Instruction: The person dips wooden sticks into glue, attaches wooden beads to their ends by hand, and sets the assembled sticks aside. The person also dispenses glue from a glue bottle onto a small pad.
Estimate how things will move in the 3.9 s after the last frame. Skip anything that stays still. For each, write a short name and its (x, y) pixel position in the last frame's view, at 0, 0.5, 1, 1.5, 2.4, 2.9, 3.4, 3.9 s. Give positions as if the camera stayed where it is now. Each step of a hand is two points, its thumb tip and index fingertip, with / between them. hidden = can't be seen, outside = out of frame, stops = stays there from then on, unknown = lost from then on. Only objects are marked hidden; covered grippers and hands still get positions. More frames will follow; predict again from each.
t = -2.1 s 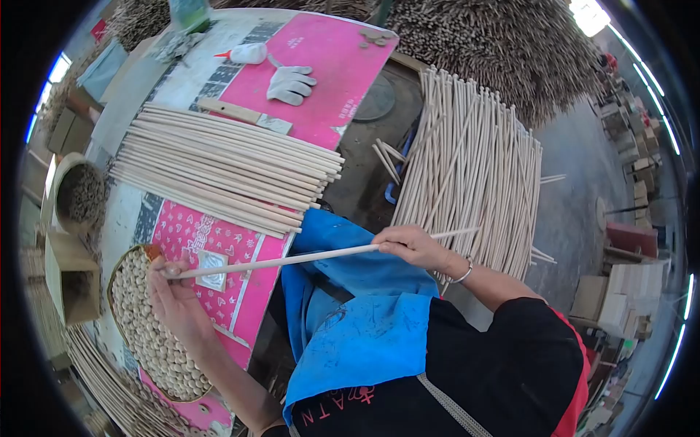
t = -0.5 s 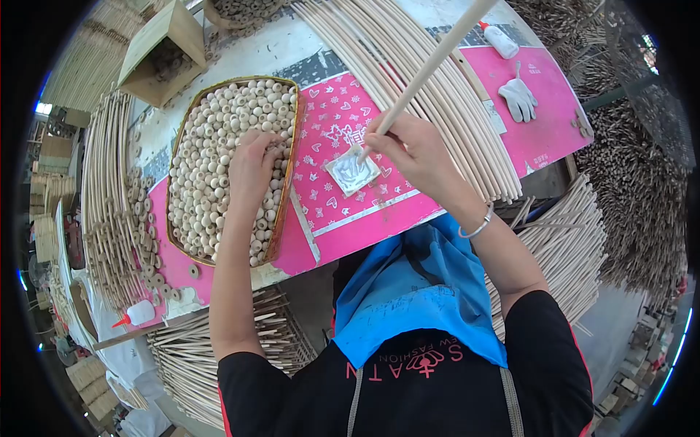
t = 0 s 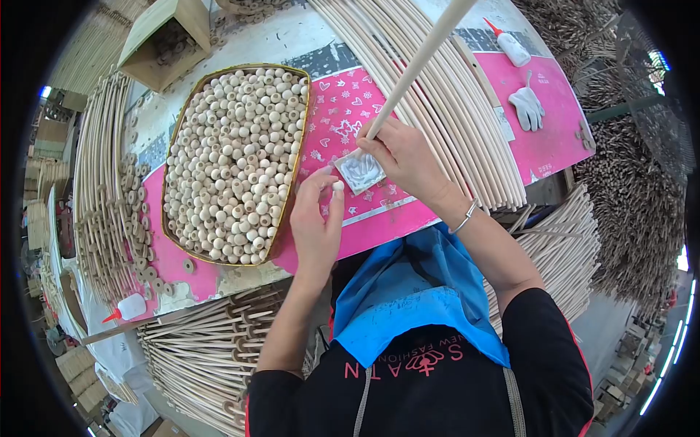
long wooden stick: (416, 66) (373, 68) (472, 82) (521, 144) (525, 167) (470, 205) (466, 230) (569, 270)
round wooden bead: (338, 187) (334, 175) (336, 173) (354, 176) (366, 183) (346, 158) (357, 152) hidden
left hand: (342, 188)/(336, 178) (334, 178)/(334, 167) (336, 177)/(336, 165) (349, 180)/(355, 165) (359, 185)/(371, 173) (362, 162)/(350, 134) (339, 143)/(356, 128) (454, 178)/(455, 158)
right hand: (362, 142)/(368, 138) (345, 155)/(352, 150) (396, 142)/(388, 139) (421, 162)/(410, 158) (436, 180)/(422, 174) (502, 225)/(517, 194) (496, 262)/(494, 253) (557, 290)/(555, 284)

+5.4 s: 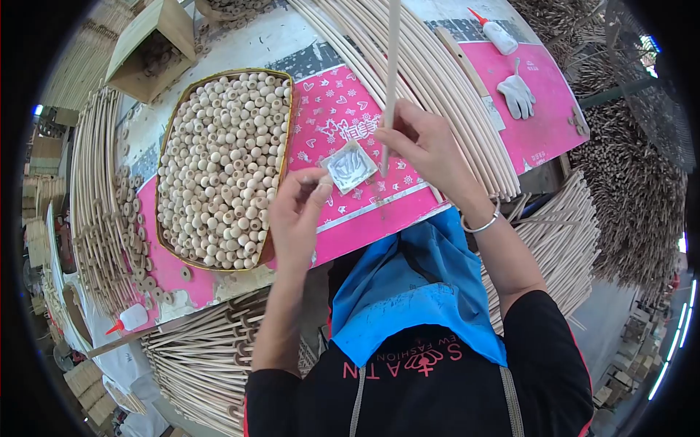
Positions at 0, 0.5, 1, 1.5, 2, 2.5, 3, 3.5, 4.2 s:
long wooden stick: (393, 60) (418, 66) (468, 76) (505, 127) (513, 144) (514, 178) (491, 203) (453, 226) (447, 226)
round wooden bead: (325, 179) (331, 184) (323, 177) (339, 178) (349, 182) (350, 183) (340, 157) (337, 157) (323, 130)
left hand: (325, 184)/(325, 175) (334, 187)/(330, 181) (319, 178)/(322, 170) (327, 179)/(341, 169) (335, 181)/(351, 173) (340, 180)/(354, 172) (350, 163)/(342, 144) (343, 158)/(339, 138) (317, 127)/(339, 113)
right hand: (377, 132)/(386, 132) (363, 153)/(367, 147) (387, 132)/(386, 130) (409, 152)/(405, 145) (410, 166)/(407, 158) (416, 182)/(414, 176) (489, 237)/(497, 214) (489, 257)/(486, 248) (478, 260)/(477, 248)

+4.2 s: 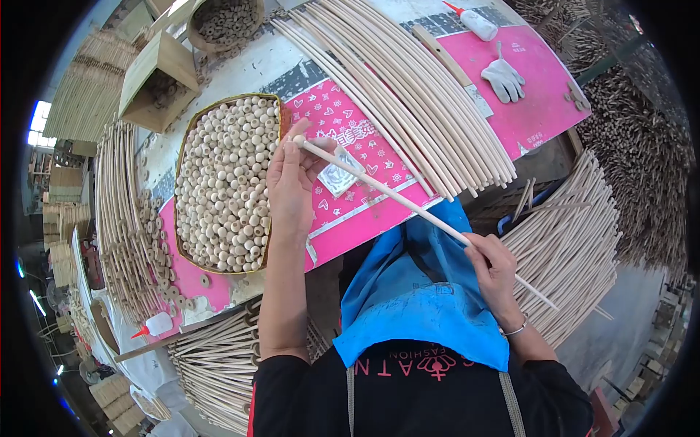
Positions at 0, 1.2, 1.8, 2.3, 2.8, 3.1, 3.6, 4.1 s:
long wooden stick: (427, 215) (576, 237) (557, 255) (619, 237) hidden hidden hidden hidden
long wooden stick: hidden hidden hidden hidden hidden (388, 98) (416, 59) (358, 72)
round wooden bead: (299, 141) hidden (529, 164) hidden hidden hidden hidden hidden
round wooden bead: hidden hidden hidden hidden hidden hidden (260, 154) (325, 184)
left hand: (292, 140)/(312, 124) (397, 149)/(397, 127) (342, 194)/(342, 173) (359, 175)/(356, 157) (330, 200)/(331, 182) (248, 177)/(246, 164) (261, 156)/(260, 149) (322, 184)/(326, 178)
right hand: (470, 249)/(468, 237) (567, 257)/(569, 252) (551, 257)/(558, 251) (605, 262)/(612, 259) (425, 164)/(433, 156) (426, 137)/(423, 136) (348, 139)/(350, 139) (328, 151)/(333, 145)

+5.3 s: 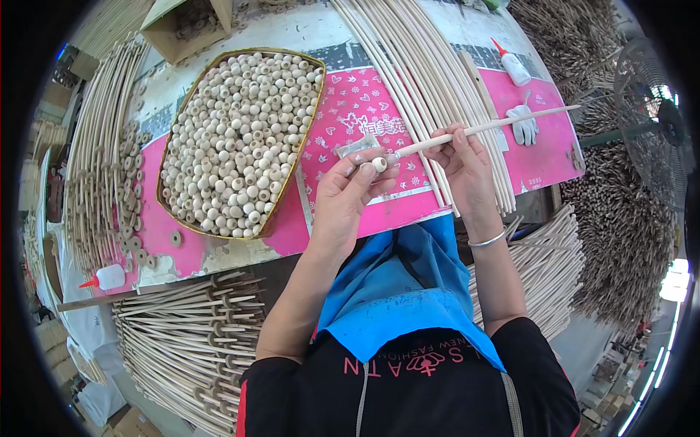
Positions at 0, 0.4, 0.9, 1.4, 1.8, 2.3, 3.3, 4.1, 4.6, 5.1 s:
long wooden stick: (481, 127) (484, 86) (455, 77) (499, 110) (517, 136) (530, 179) (549, 291) hidden hidden hidden
long wooden stick: hidden hidden hidden hidden hidden hidden hidden (473, 112) (486, 75) (444, 70)
round wooden bead: (378, 165) (337, 168) (338, 164) (358, 167) (361, 172) (359, 157) hidden hidden hidden hidden
left hand: (370, 163)/(381, 152) (333, 167)/(338, 156) (333, 163)/(340, 155) (349, 167)/(360, 155) (353, 170)/(362, 160) (377, 157)/(368, 134) (513, 174)/(509, 143) (263, 143)/(261, 123) (285, 118)/(277, 109) (347, 171)/(353, 160)
right hand: (463, 130)/(446, 130) (403, 127)/(400, 127) (390, 130)/(388, 132) (423, 132)/(411, 134) (423, 153)/(416, 150) (429, 168)/(419, 164) (529, 316)/(526, 309) (478, 165)/(489, 159) (496, 136)/(490, 140) (388, 123)/(391, 125)

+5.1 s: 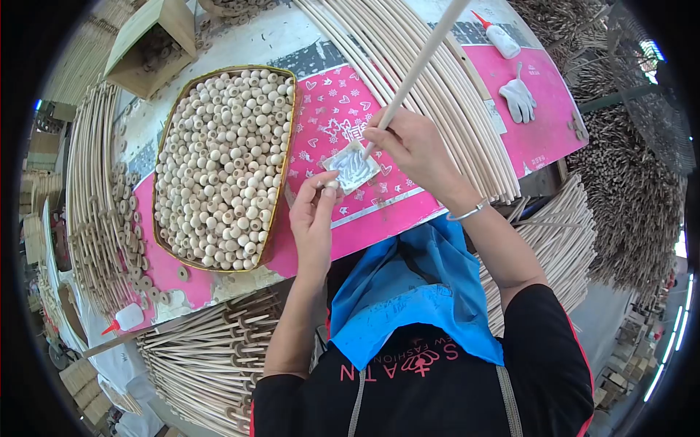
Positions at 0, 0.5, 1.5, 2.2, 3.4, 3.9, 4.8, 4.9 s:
long wooden stick: (421, 61) (377, 64) (437, 68) (463, 72) (484, 103) (486, 107) (470, 195) (439, 207)
round wooden bead: (331, 185) (334, 177) (328, 171) (320, 173) (357, 175) (360, 183) (324, 173) (302, 176)
left hand: (333, 189)/(338, 175) (333, 178)/(338, 167) (323, 172)/(327, 162) (315, 172)/(321, 163) (345, 175)/(356, 161) (354, 181)/(361, 168) (341, 170)/(334, 145) (317, 175)/(310, 147)
right hand: (366, 133)/(371, 133) (334, 141)/(339, 138) (375, 137)/(378, 140) (367, 137)/(365, 142) (437, 118)/(415, 132) (431, 128)/(411, 139) (455, 213)/(452, 189) (500, 217)/(521, 185)

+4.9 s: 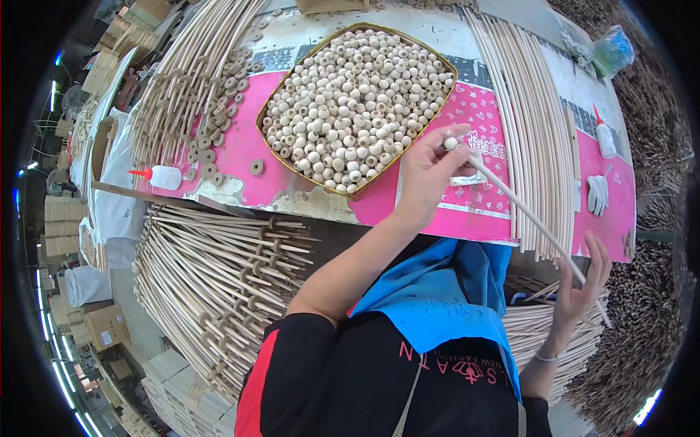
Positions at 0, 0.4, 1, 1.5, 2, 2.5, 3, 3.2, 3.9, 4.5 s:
long wooden stick: (536, 221) (515, 251) (555, 373) hidden hidden hidden hidden hidden hidden hidden
round wooden bead: (451, 143) (469, 148) hidden hidden hidden hidden hidden hidden hidden hidden
white glue bottle with red nozzle: (164, 177) (164, 177) (164, 177) (164, 177) (164, 177) (165, 176) (153, 171) (164, 164) (353, 212) (417, 249)
left hand: (465, 148)/(467, 128) (468, 133)/(484, 137) (508, 249)/(514, 234) (441, 252)/(447, 235) (365, 168)/(375, 146) (146, 174)/(127, 188) (156, 170)/(145, 176) (163, 187)/(140, 177) (369, 259)/(323, 213) (422, 289)/(452, 246)
right hand: (567, 254)/(591, 235) (530, 312)/(530, 305) (538, 378)/(540, 376) (562, 338)/(571, 335) (518, 219)/(521, 205) (499, 167)/(494, 159) (446, 112)/(441, 102) (340, 130)/(323, 114) (331, 235)/(336, 215) (464, 255)/(457, 229)

